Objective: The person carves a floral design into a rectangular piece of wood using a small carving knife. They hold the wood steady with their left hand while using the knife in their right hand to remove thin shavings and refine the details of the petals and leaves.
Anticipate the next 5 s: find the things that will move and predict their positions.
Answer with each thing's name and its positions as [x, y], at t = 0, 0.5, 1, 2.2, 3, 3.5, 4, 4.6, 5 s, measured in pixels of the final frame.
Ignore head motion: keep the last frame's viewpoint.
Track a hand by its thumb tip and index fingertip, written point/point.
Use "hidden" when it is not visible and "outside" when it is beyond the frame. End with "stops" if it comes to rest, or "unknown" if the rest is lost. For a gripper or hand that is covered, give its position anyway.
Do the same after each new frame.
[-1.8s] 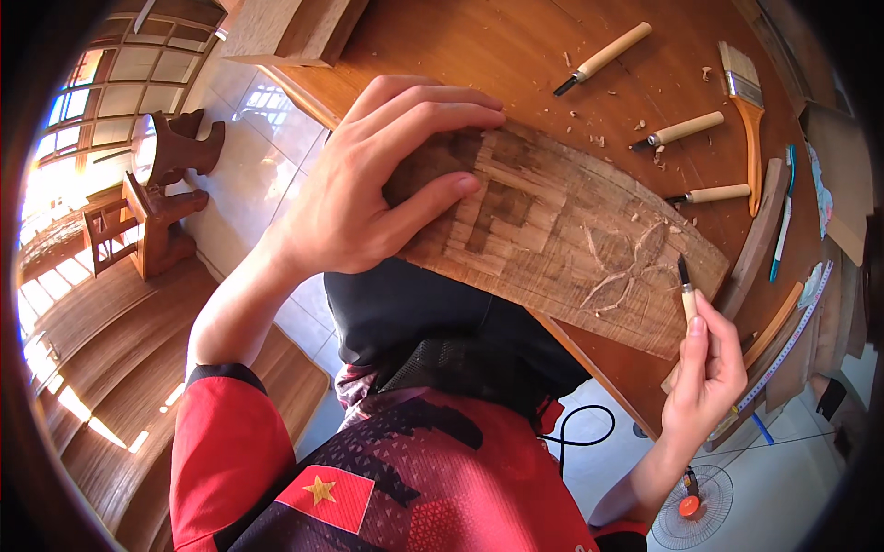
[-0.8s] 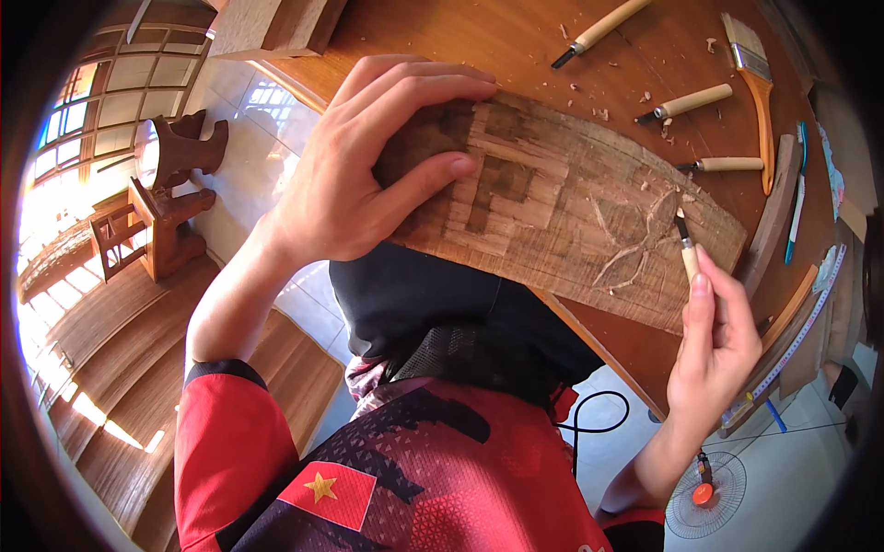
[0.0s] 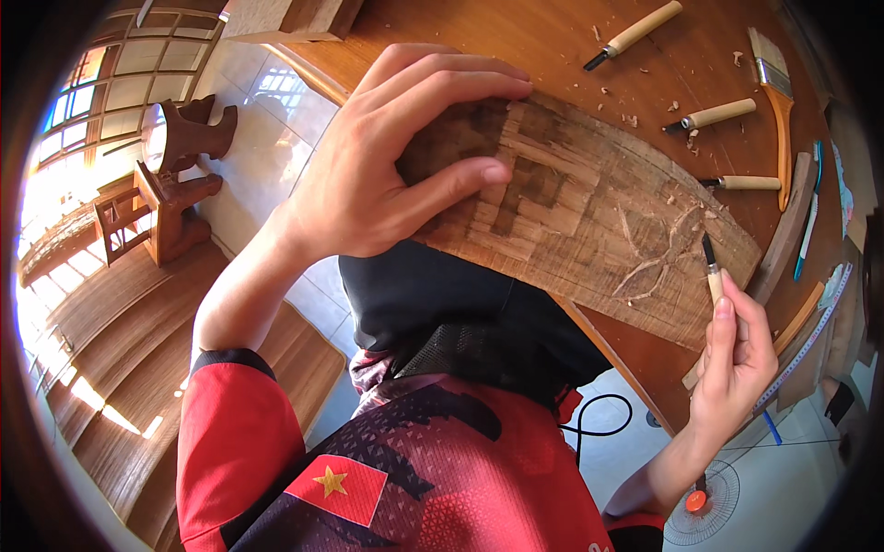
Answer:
carved wooden board: [577, 214] [585, 212] [591, 212] [588, 209] [599, 216] [583, 205] [602, 218] stops
small carving knife with pale wooden handle: [717, 288] [708, 276] [703, 266] [699, 263] [708, 263] [703, 254] [719, 267] [718, 276] [710, 271]
left hand: [494, 174]/[512, 84] [493, 179]/[507, 78] [487, 174]/[505, 78] [476, 159]/[504, 78] [465, 158]/[494, 84] [448, 156]/[480, 81] [481, 172]/[507, 86] [481, 166]/[510, 83] [480, 164]/[506, 82]
right hand: [720, 306]/[719, 282] [714, 293]/[712, 268] [706, 278]/[710, 251] [703, 279]/[702, 255] [714, 274]/[713, 249] [716, 257]/[705, 236] [727, 276]/[720, 253] [725, 289]/[730, 260] [714, 285]/[718, 258]

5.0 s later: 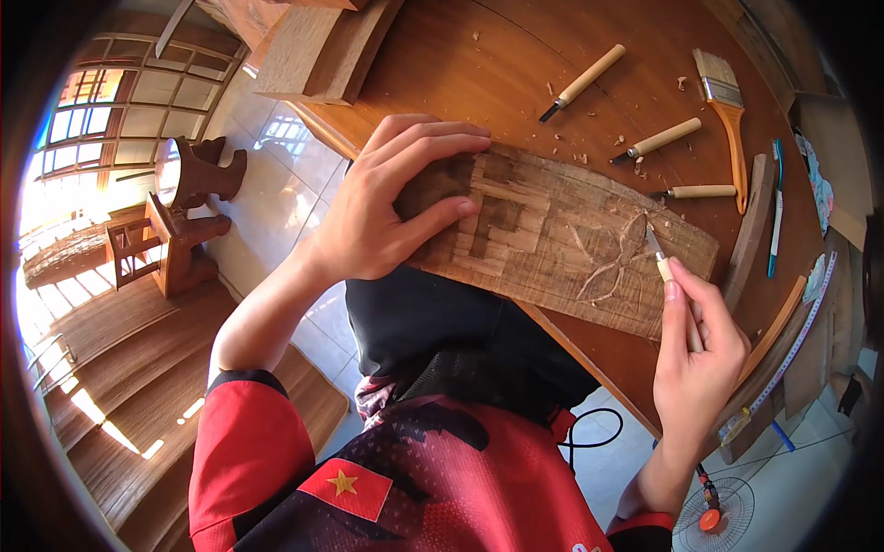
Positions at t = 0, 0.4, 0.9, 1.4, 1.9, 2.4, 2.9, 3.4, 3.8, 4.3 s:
small carving knife with pale wooden handle: [668, 277] [664, 276] [658, 250] [677, 281] [678, 282] [661, 257] [679, 290] [688, 293] [681, 287] [673, 287]
right hand: [673, 289]/[675, 265] [668, 290]/[671, 266] [667, 293]/[664, 260] [680, 291]/[680, 271] [682, 292]/[680, 270] [676, 290]/[674, 255] [681, 303]/[682, 279] [695, 300]/[696, 277] [691, 297]/[688, 277] [681, 299]/[677, 281]

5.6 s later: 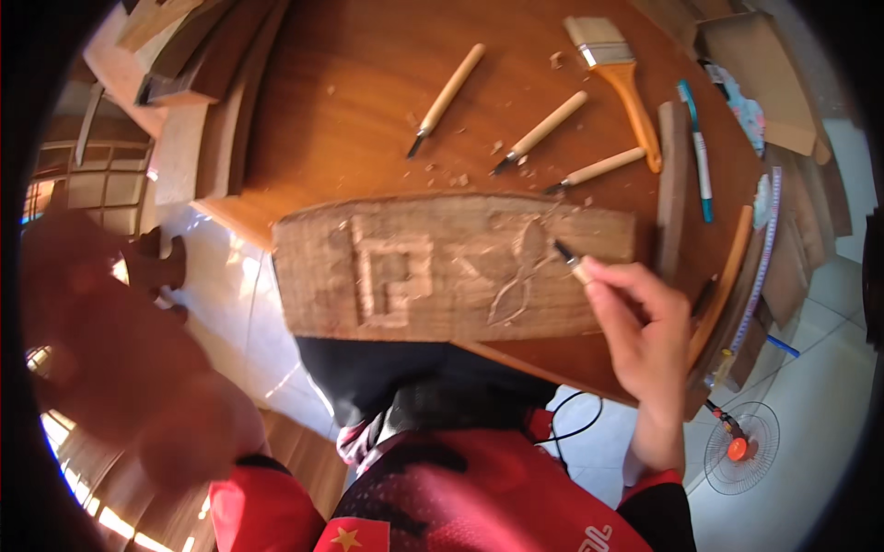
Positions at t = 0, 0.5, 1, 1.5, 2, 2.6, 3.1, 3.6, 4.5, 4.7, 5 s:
carved wooden board: [453, 266] [494, 268] [490, 269] [491, 259] [484, 261] [486, 269] stops
small carving knife with pale wooden handle: [584, 276] [583, 280] [582, 282] [570, 256] [576, 257] [580, 268] [561, 251] [571, 262] [583, 255] [576, 279] [572, 271]
left hand: [287, 468]/[146, 188] [418, 359]/[369, 179] [423, 354]/[368, 166] [407, 341]/[370, 173] [405, 341]/[375, 173] [411, 340]/[387, 180] [407, 332]/[379, 175] [409, 331]/[391, 181] stops
right hand: [595, 286]/[587, 263] [585, 289]/[580, 268] [588, 293]/[581, 272] [578, 268]/[574, 252] [585, 269]/[576, 250] [588, 279]/[580, 264] [571, 265]/[564, 252] [578, 276]/[574, 262] [592, 267]/[583, 257] [578, 290]/[579, 273] [578, 281]/[576, 267]

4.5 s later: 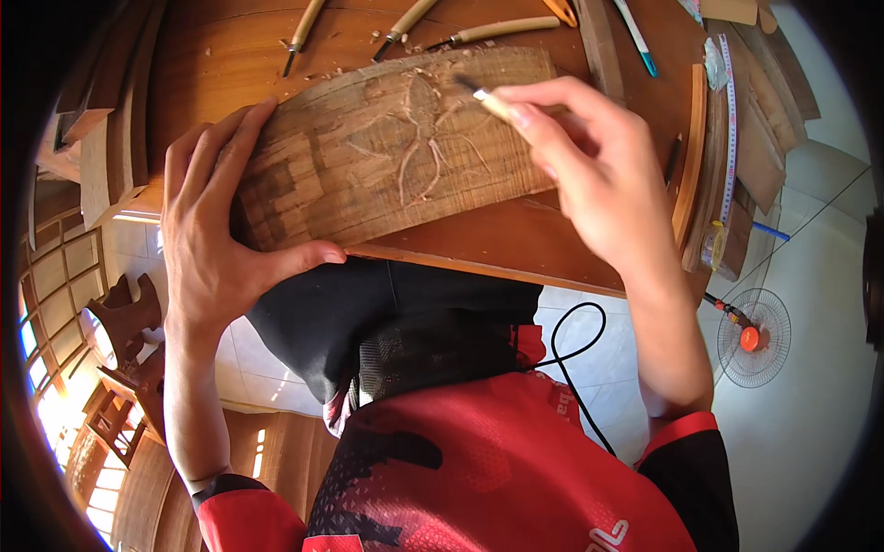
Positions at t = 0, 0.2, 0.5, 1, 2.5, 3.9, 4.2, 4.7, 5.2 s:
carved wooden board: [391, 149] [392, 149] [390, 150] [389, 151] [395, 151] [391, 153] [390, 153] [377, 153] [345, 166]
small carving knife with pale wooden handle: [503, 110] [499, 134] [493, 128] [493, 121] [501, 138] [543, 104] [562, 65] [490, 60] [526, 57]
left hand: [334, 261]/[265, 99] [333, 261]/[266, 100] [333, 259]/[267, 99] [336, 261]/[269, 98] [341, 274]/[259, 106] [341, 270]/[265, 109] [339, 271]/[265, 110] [339, 266]/[268, 105] [390, 236]/[360, 117]
right hand: [517, 119]/[505, 115] [506, 145]/[502, 127] [502, 136]/[497, 123] [502, 131]/[498, 121] [529, 130]/[509, 111] [550, 98]/[529, 79] [555, 82]/[536, 61] [486, 79]/[456, 55] [532, 72]/[515, 41]

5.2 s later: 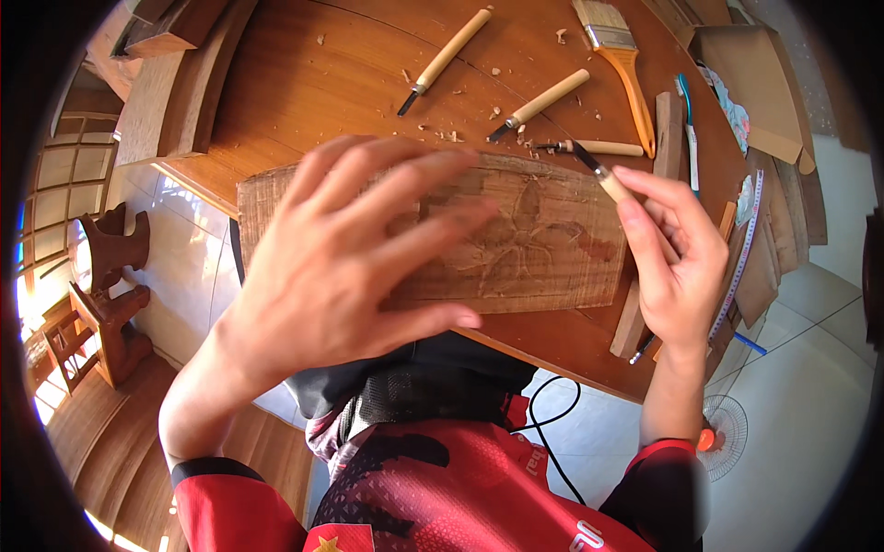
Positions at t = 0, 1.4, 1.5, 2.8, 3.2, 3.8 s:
carved wooden board: [442, 237] [425, 227] [425, 227] [493, 51] [569, 39] [367, 94]
small carving knife with pale wooden handle: [619, 193] [572, 211] [586, 206] [719, 203] [693, 226] [620, 234]
left hand: [462, 314]/[471, 197] [294, 252]/[268, 233] [296, 252]/[271, 238] unknown
right hand: [618, 207]/[616, 176] [582, 225]/[578, 202] [590, 224]/[586, 201] [696, 217]/[723, 184] [699, 233]/[723, 207] [623, 250]/[632, 215]

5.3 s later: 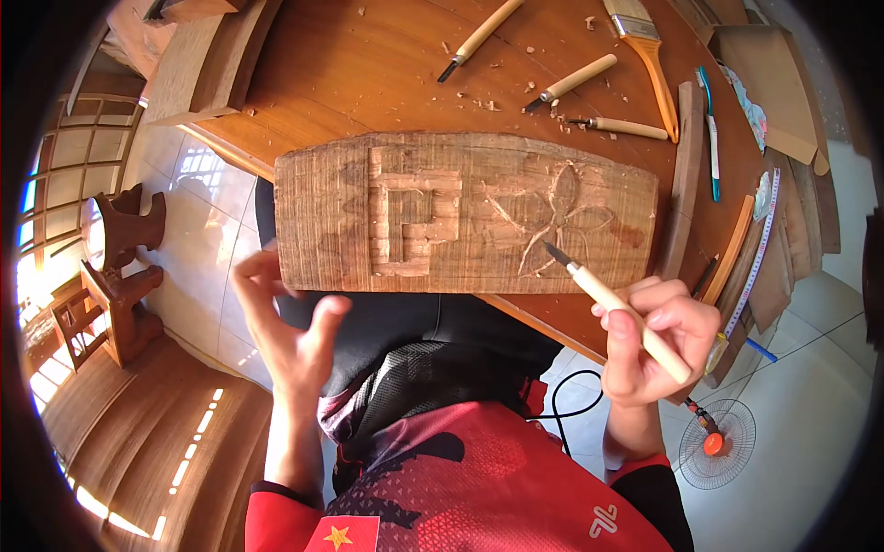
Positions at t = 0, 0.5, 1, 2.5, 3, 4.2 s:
carved wooden board: [467, 214] [479, 216] [479, 220] [464, 222] [466, 226] [495, 220]
small carving knife with pale wooden handle: [613, 305] [694, 186] [584, 75] [678, 224] [662, 205] [665, 206]
left hand: [345, 289]/[278, 256] [509, 270]/[512, 207] [482, 255]/[487, 195] [314, 209]/[293, 170] [317, 210]/[297, 156] [475, 222]/[469, 159]
right hand: [608, 315]/[649, 295] [659, 193]/[659, 168] [572, 104]/[571, 105] [644, 226]/[638, 200] [634, 192]/[634, 186] [639, 192]/[639, 182]

